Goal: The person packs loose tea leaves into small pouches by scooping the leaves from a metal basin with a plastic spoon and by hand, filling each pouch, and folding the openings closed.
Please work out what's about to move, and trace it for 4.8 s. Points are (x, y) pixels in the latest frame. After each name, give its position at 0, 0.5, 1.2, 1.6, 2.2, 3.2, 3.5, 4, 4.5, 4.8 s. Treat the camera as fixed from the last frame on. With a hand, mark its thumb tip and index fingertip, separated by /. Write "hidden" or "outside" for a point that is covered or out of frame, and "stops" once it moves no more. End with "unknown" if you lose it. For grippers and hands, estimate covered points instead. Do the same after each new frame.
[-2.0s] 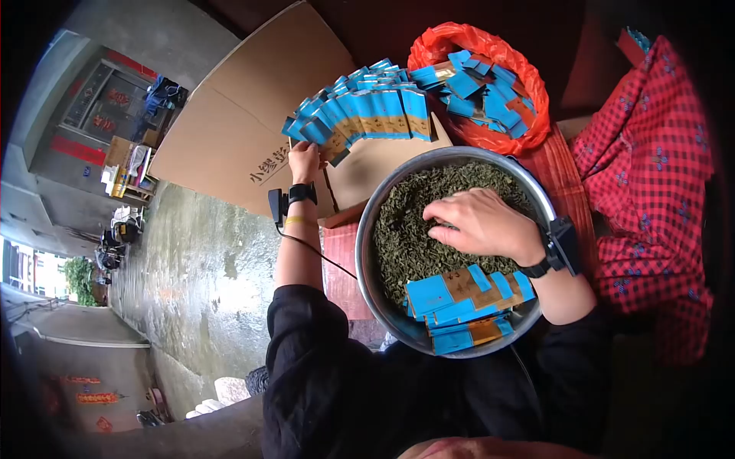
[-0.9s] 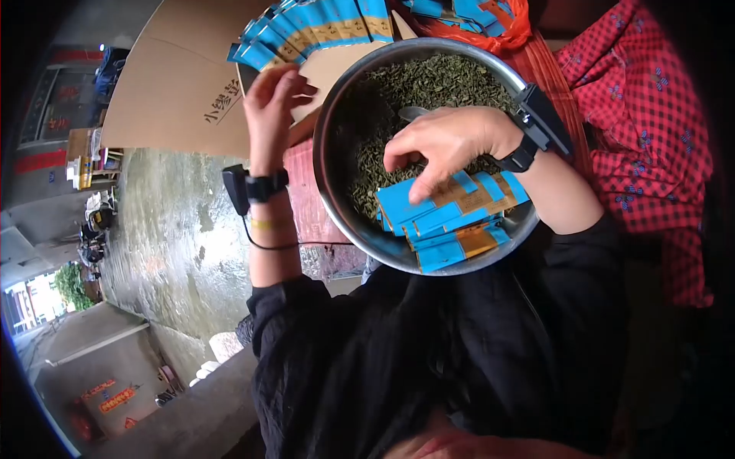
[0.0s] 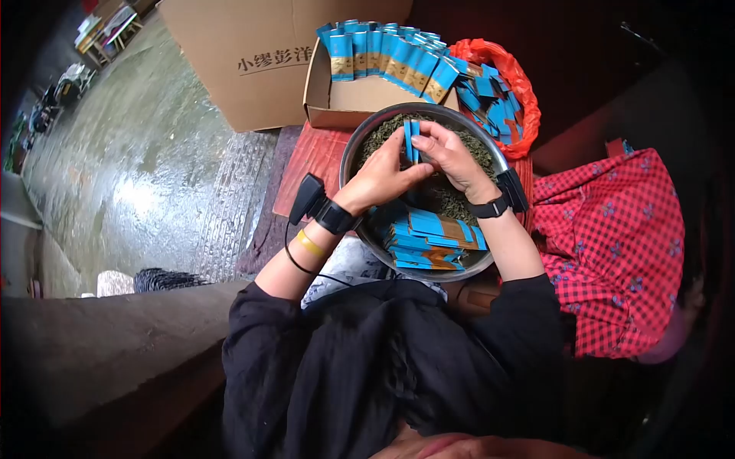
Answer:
small clear plastic spoon: (433, 160) (433, 160) (433, 160) (433, 160) (433, 160) (433, 160) (433, 160) (433, 160) (427, 159) (425, 147)
blue and gold tea pouch: (411, 141) (409, 124) (419, 126) (423, 136) (433, 147) (433, 145) (434, 140) (419, 142) (405, 140) (404, 142)
left hand: (426, 169)/(413, 131) (407, 141)/(416, 134) (417, 141)/(420, 129) (427, 154)/(423, 139) (448, 167)/(427, 142) (443, 156)/(423, 131) (443, 158)/(425, 131) (423, 160)/(412, 131) (412, 158)/(400, 133) (410, 164)/(398, 133)
right hand: (415, 135)/(404, 126) (423, 129)/(420, 108) (433, 133)/(426, 107) (434, 139)/(428, 127) (436, 155)/(424, 136) (435, 155)/(424, 138) (437, 148)/(426, 130) (440, 145)/(426, 132) (449, 173)/(452, 170) (444, 153)/(443, 152)

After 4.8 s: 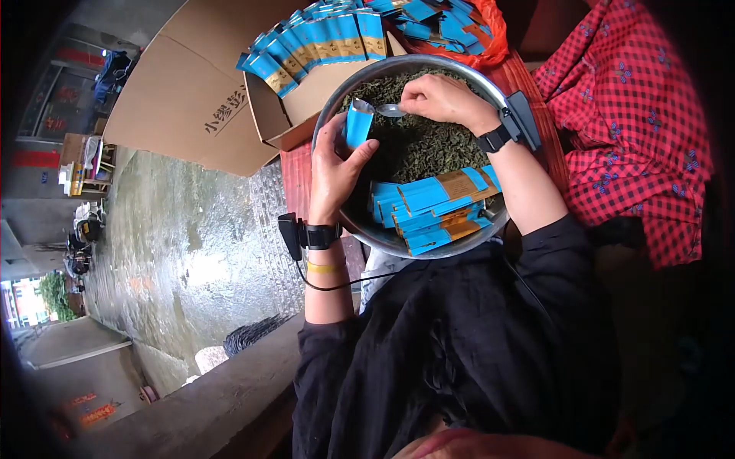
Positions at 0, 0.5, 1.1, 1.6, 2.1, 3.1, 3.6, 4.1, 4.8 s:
small clear plastic spoon: (390, 110) (390, 104) (393, 108) (371, 107) (400, 102) (366, 111) (383, 106) (396, 102) (395, 98)
right hand: (409, 107)/(410, 106) (391, 85)/(394, 82) (395, 72)/(398, 87) (379, 93)/(383, 87) (399, 76)/(407, 76) (375, 103)/(378, 98) (390, 113)/(397, 116) (397, 75)/(400, 83) (395, 69)/(395, 82)

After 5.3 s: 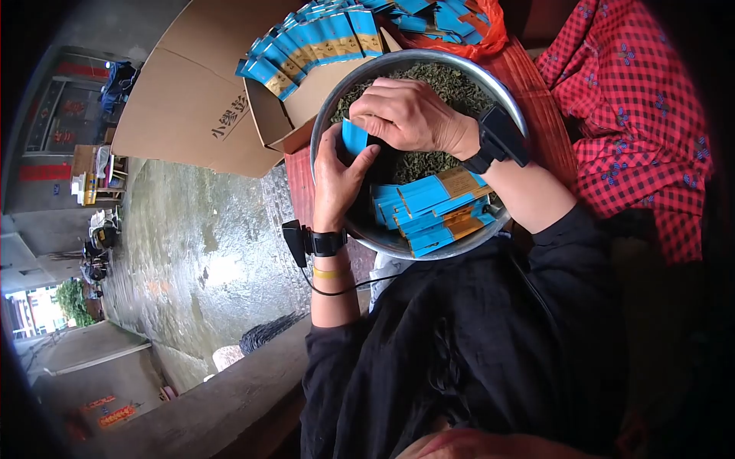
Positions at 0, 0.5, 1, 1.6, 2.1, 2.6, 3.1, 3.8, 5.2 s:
small clear plastic spoon: (387, 105) (385, 114) (381, 79) (390, 106) (376, 85) (393, 117) stops
blue and gold tea pouch: (354, 135) (351, 131) (351, 130) (353, 132) (351, 131) (336, 141) (330, 163) (323, 139) (334, 125)
left hand: (375, 149)/(346, 125) (374, 145)/(343, 125) (370, 144)/(343, 125) (374, 145)/(344, 124) (373, 146)/(343, 125) (356, 150)/(338, 122) (368, 161)/(355, 130) (366, 149)/(351, 132) (338, 137)/(349, 138)
right hand: (359, 120)/(362, 113) (383, 97)/(390, 96) (392, 51)/(389, 60) (386, 74)/(392, 74) (389, 59)/(389, 63) (396, 84)/(383, 74) (369, 151)/(353, 136) (359, 129)/(362, 126) (367, 120)/(353, 98)

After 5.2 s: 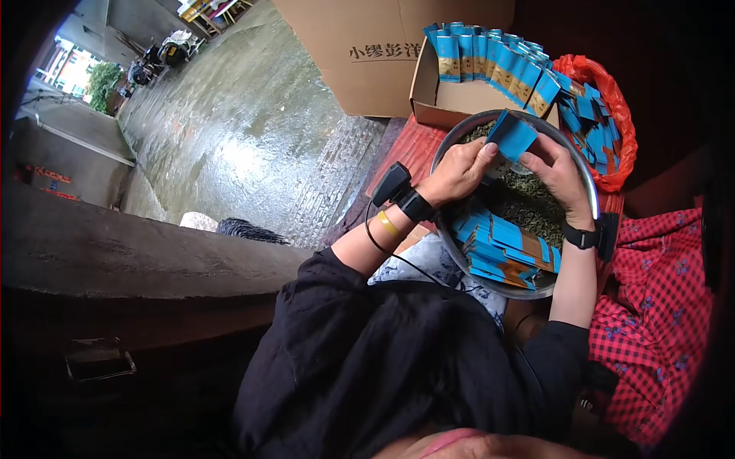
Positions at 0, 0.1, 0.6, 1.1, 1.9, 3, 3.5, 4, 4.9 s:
blue and gold tea pouch: (509, 140) (506, 141) (500, 144) (521, 133) (449, 57) (443, 52) (461, 64) stops
blue and gold tea pouch: hidden hidden hidden hidden (518, 238) (518, 238) (520, 238) (521, 220) (499, 130)
left hand: (495, 148)/(493, 155) (498, 154)/(490, 158) (495, 156)/(488, 153) (497, 149)/(492, 130) (441, 64)/(441, 70) (461, 81)/(458, 77) (501, 246)/(513, 213) (500, 200)/(499, 195) (509, 138)/(504, 127)
right hand: (522, 157)/(519, 134) (517, 155)/(513, 139) (509, 154)/(515, 153) (539, 132)/(542, 142) (544, 133)/(537, 123) (533, 144)/(526, 139) (527, 159)/(520, 154) (516, 160)/(513, 162) (511, 153)/(502, 140)

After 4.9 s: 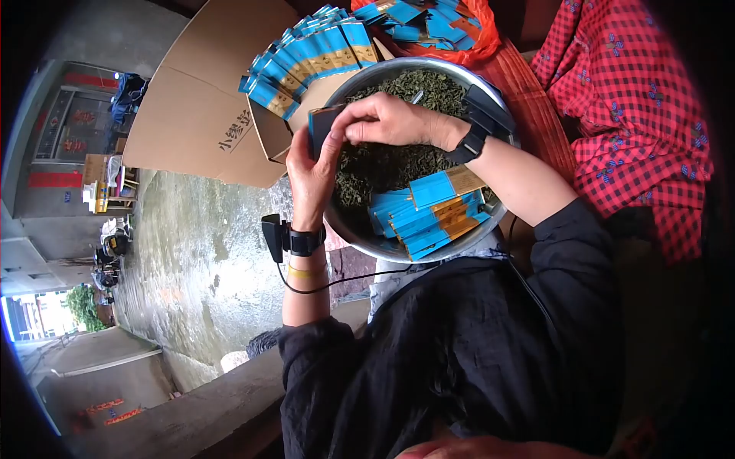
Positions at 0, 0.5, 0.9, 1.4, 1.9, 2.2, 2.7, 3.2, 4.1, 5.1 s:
small clear plastic spoon: (417, 98) (417, 98) (417, 98) (417, 98) (417, 98) (417, 98) (417, 98) (417, 98) (386, 131) (378, 113)
blue and gold tea pouch: (325, 129) (340, 127) (347, 140) (359, 145) (354, 146) (353, 145) (371, 154) (372, 157) (338, 145) (344, 145)
left hand: (333, 128)/(328, 120) (337, 138)/(333, 116) (354, 153)/(342, 126) (372, 163)/(348, 133) (372, 163)/(348, 135) (371, 163)/(346, 135) (386, 171)/(356, 130) (382, 172)/(364, 140) (359, 150)/(337, 138) (364, 152)/(342, 135)
right hand: (348, 137)/(335, 132) (346, 105)/(351, 124) (343, 120)/(349, 141) (358, 126)/(359, 138) (356, 134)/(357, 141) (359, 133)/(354, 138) (366, 150)/(370, 153) (375, 156)/(380, 153) (406, 116)/(405, 110) (374, 103)/(376, 102)

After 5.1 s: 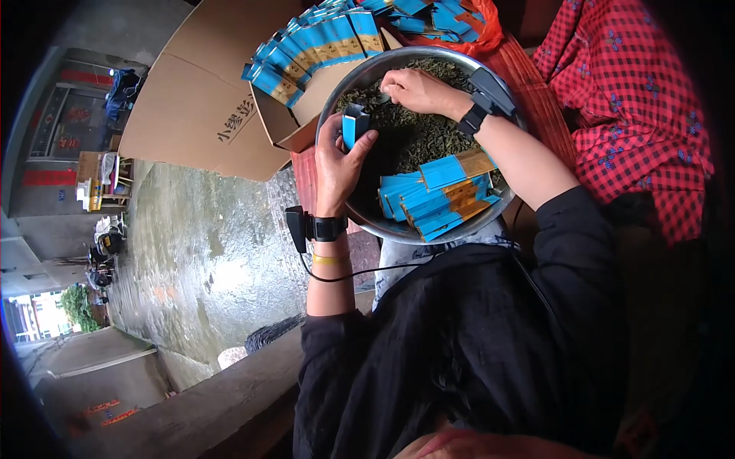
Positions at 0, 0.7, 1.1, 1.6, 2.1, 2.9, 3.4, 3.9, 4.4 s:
small clear plastic spoon: (387, 98) (365, 101) (361, 106) (387, 79) (386, 110) (387, 91) (388, 79) (390, 104) (385, 104)
blue and gold tea pouch: (354, 127) (360, 129) (362, 131) (362, 127) (359, 125) (357, 128) (353, 110) stops
left hand: (375, 134)/(352, 118) (379, 135)/(349, 116) (380, 136)/(352, 119) (380, 138)/(354, 123) (378, 135)/(351, 120) (379, 135)/(351, 120) (374, 117)/(346, 106) stops
right hand: (383, 88)/(385, 88) (371, 82)/(375, 79) (370, 100)/(376, 97) (393, 53)/(397, 53) (383, 90)/(387, 92) (362, 101)/(363, 94) (384, 58)/(390, 57) (382, 85)/(387, 87) (374, 89)/(383, 99)

